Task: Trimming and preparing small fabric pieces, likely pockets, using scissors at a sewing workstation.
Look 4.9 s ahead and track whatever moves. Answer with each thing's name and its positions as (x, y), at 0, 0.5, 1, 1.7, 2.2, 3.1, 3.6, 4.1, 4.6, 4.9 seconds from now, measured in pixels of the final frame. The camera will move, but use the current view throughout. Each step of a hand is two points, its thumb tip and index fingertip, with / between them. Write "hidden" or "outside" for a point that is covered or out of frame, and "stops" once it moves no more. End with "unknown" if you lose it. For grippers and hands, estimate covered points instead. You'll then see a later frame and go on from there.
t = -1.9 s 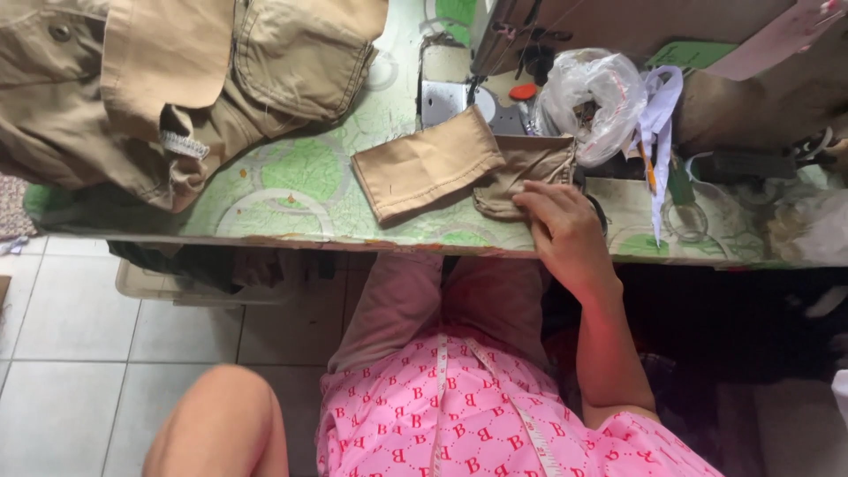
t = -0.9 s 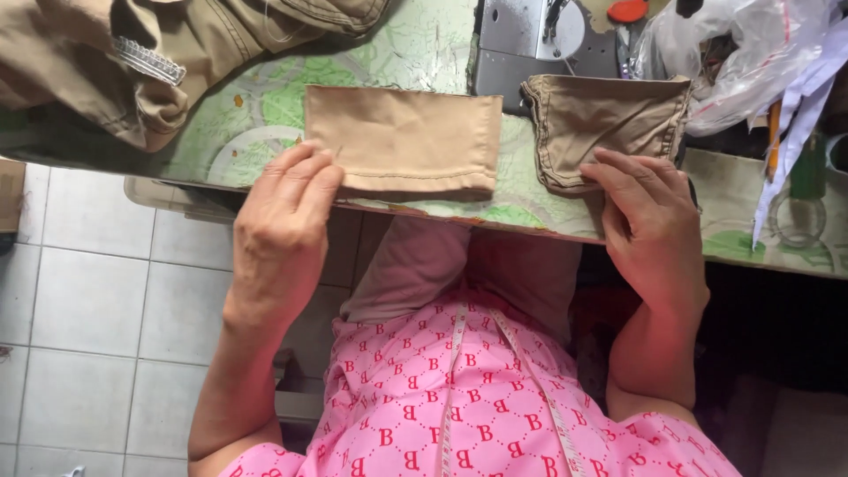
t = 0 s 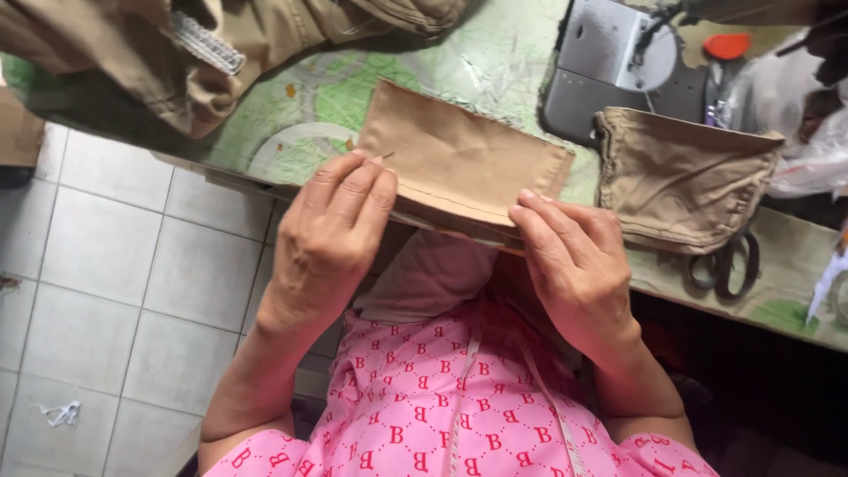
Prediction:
tan rectangular hemmed fabric piece: (464, 156) (476, 163) (475, 170) (518, 150) (503, 113) (466, 107) (466, 107) (466, 107) (478, 114) (485, 118)
khaki rounded pocket flap: (682, 179) (682, 179) (675, 181) (692, 189) (692, 189) (661, 302) (488, 205) (491, 204) (619, 199) (639, 178)
left hand: (377, 179)/(388, 173) (373, 180)/(388, 175) (441, 182)/(456, 156) (465, 235)/(456, 243) (476, 194)/(494, 138) (666, 277)/(662, 233) (409, 164)/(402, 152) (402, 152)/(384, 129) (395, 99)/(385, 55) (399, 124)/(381, 109)
right hand: (524, 227)/(515, 210) (543, 236)/(539, 216) (765, 159)/(771, 129) (692, 378)/(714, 390) (766, 379)/(774, 357) (721, 271)/(712, 257) (556, 169)/(556, 157) (548, 150)/(549, 138) (701, 157)/(705, 101) (551, 208)/(558, 146)

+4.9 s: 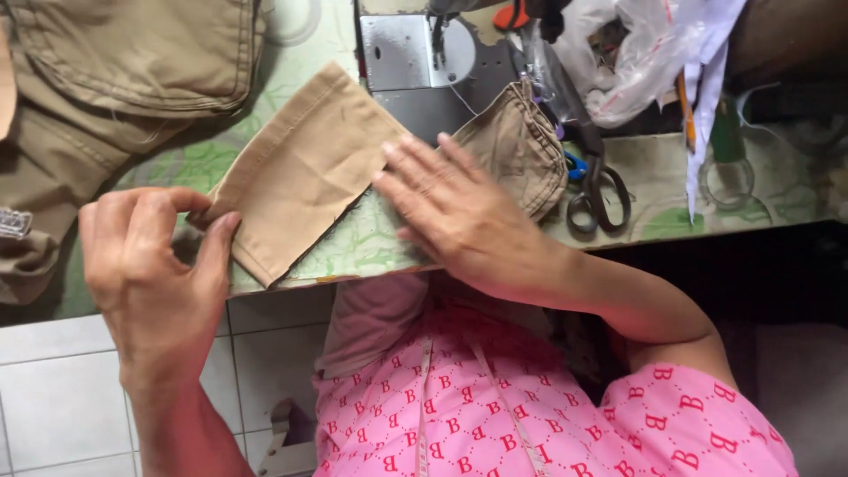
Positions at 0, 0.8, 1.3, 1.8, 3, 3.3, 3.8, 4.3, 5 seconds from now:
tan rectangular hemmed fabric piece: (307, 172) (271, 215) (297, 213) (288, 233) (294, 245) (291, 253) (294, 269) (290, 285) (293, 303)
large black scissors: (594, 166) (637, 138) (504, 298) (430, 288) (406, 280) (409, 280) (392, 280) (398, 278) (395, 288)
left hand: (229, 210)/(198, 208) (218, 235)/(226, 224) (289, 239)/(290, 173) (298, 269)/(297, 206) (297, 290)/(306, 238) (294, 297)/(298, 243) (285, 311)/(290, 247) (283, 331)/(288, 262) (266, 366)/(283, 254)
right hand: (404, 228)/(381, 172) (662, 206)/(663, 211) (547, 379)/(529, 355) (463, 366)/(478, 350) (439, 355)/(463, 347) (438, 352)/(466, 343) (426, 358)/(451, 343) stops

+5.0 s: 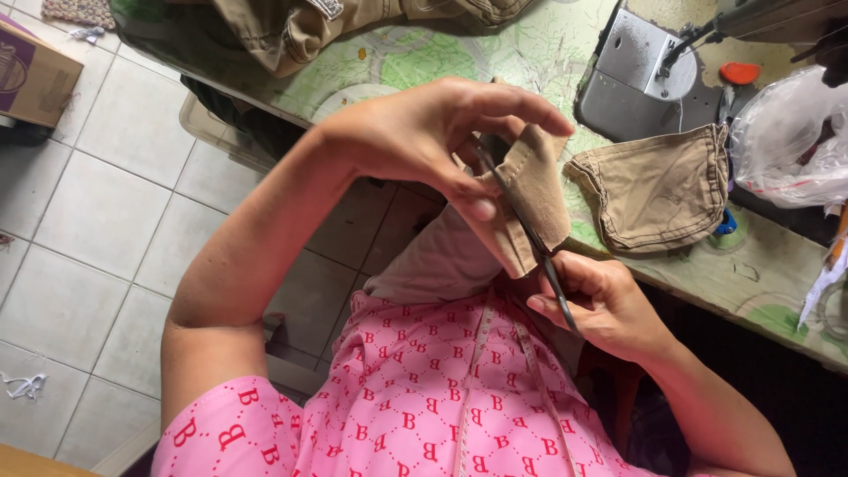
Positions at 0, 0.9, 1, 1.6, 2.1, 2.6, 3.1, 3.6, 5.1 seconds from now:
tan rectangular hemmed fabric piece: (527, 179) (530, 137) (532, 142) (544, 162) (544, 173) (551, 176) (552, 177) (541, 178) (526, 172)
large black scissors: (534, 238) (568, 267) (564, 273) (548, 281) (543, 282) (533, 289) (529, 288) (526, 286) (511, 282)
left hand: (490, 212)/(557, 134) (511, 199)/(523, 113) (511, 212)/(524, 121) (517, 234)/(523, 144) (525, 246)/(524, 158) (530, 247)/(526, 162) (529, 249)/(526, 169) (525, 241)/(520, 163) (497, 231)/(482, 158)
right hand: (532, 304)/(566, 306) (556, 336)/(593, 340) (547, 338)/(592, 340) (532, 341)/(569, 340) (527, 337)/(562, 338) (520, 351)/(545, 347) (517, 347)/(540, 353) (515, 347)/(533, 351) (500, 339)/(523, 350)

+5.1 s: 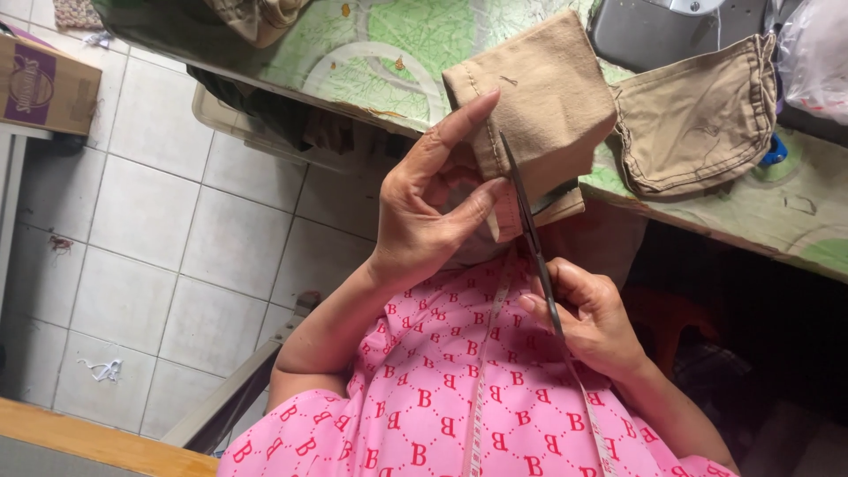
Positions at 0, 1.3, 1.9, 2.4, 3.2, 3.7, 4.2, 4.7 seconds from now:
tan rectangular hemmed fabric piece: (534, 113) (545, 114) (544, 116) (541, 116) (548, 126) (541, 120) hidden hidden
large black scissors: (531, 238) (535, 225) (526, 230) (524, 215) (523, 206) (532, 214) outside (755, 189)
left hand: (508, 183)/(483, 103) (535, 183)/(514, 87) (534, 198)/(512, 102) (520, 149)/(497, 88) (528, 166)/(483, 78) (517, 122)/(484, 25) unknown
right hand: (523, 298)/(548, 307) (537, 300)/(555, 309) (527, 297)/(548, 304) (530, 288)/(543, 292) (524, 277)/(549, 285) (551, 289)/(567, 284) (832, 257)/(843, 241) (726, 267)/(739, 254)

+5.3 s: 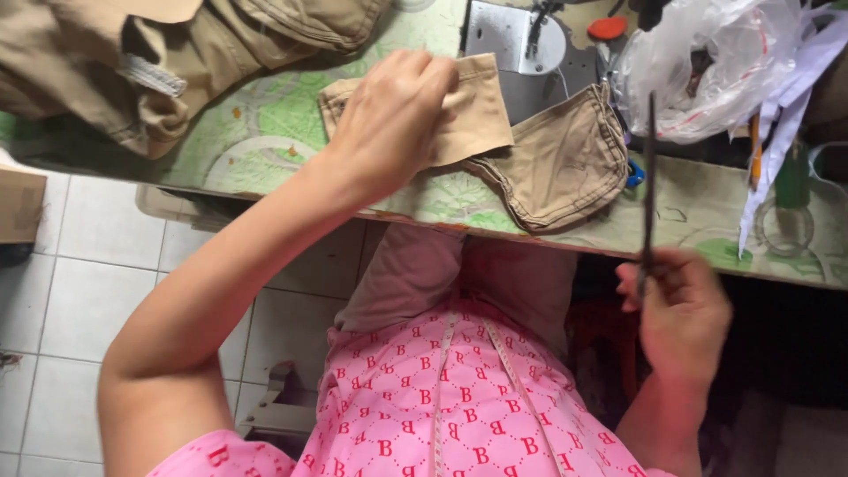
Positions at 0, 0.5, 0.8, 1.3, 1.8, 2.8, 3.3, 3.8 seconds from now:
tan rectangular hemmed fabric piece: (448, 113) (412, 98) (415, 109) stops
khaki rounded pocket flap: (559, 162) (559, 162) (561, 152) (564, 184) (433, 209) (422, 181) (425, 180) (432, 181)
large black scissors: (649, 212) (706, 159) (708, 169) (712, 184) stops
left hand: (446, 120)/(443, 100) (460, 180)/(456, 128) (522, 129)/(504, 122) (528, 166)/(530, 144) (374, 192)/(359, 168) (343, 157)/(312, 133) (343, 154)/(318, 135) (346, 152)/(321, 135)
right hand: (630, 271)/(647, 258) (711, 191)/(710, 186) (628, 102)/(609, 89) (650, 150)/(662, 142) (517, 192)/(519, 172) (519, 146)/(523, 134) (506, 138)/(511, 125) (507, 140)/(509, 131)

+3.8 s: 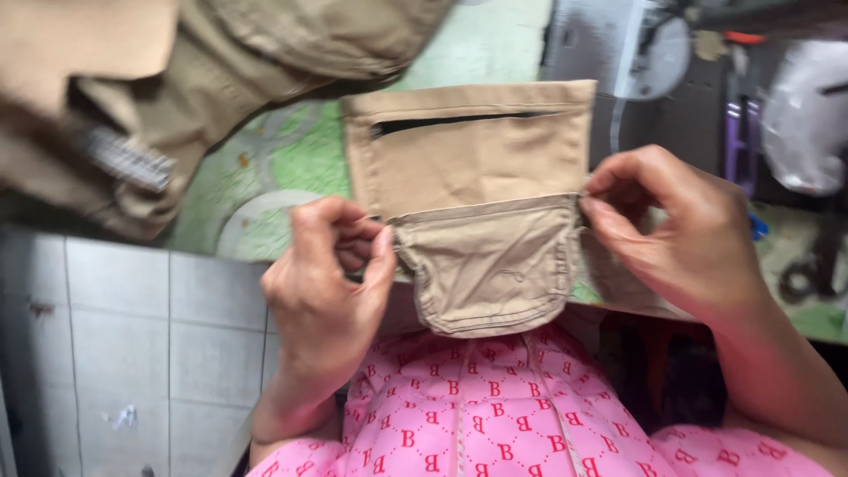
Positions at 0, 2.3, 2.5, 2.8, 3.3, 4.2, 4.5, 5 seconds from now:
tan rectangular hemmed fabric piece: (470, 148) (470, 148) (470, 148) (470, 148) (470, 148) (470, 148) (502, 150) (522, 139)
khaki rounded pocket flap: (490, 265) (483, 259) (487, 259) (493, 261) (493, 260) (494, 272) (521, 280) (736, 198)
right hand: (587, 201)/(592, 194) (592, 199)/(598, 191) (594, 200)/(600, 189) (594, 199)/(597, 187) (596, 200)/(603, 186) (592, 196)/(607, 182) (622, 226)/(603, 218) outside/(846, 144)

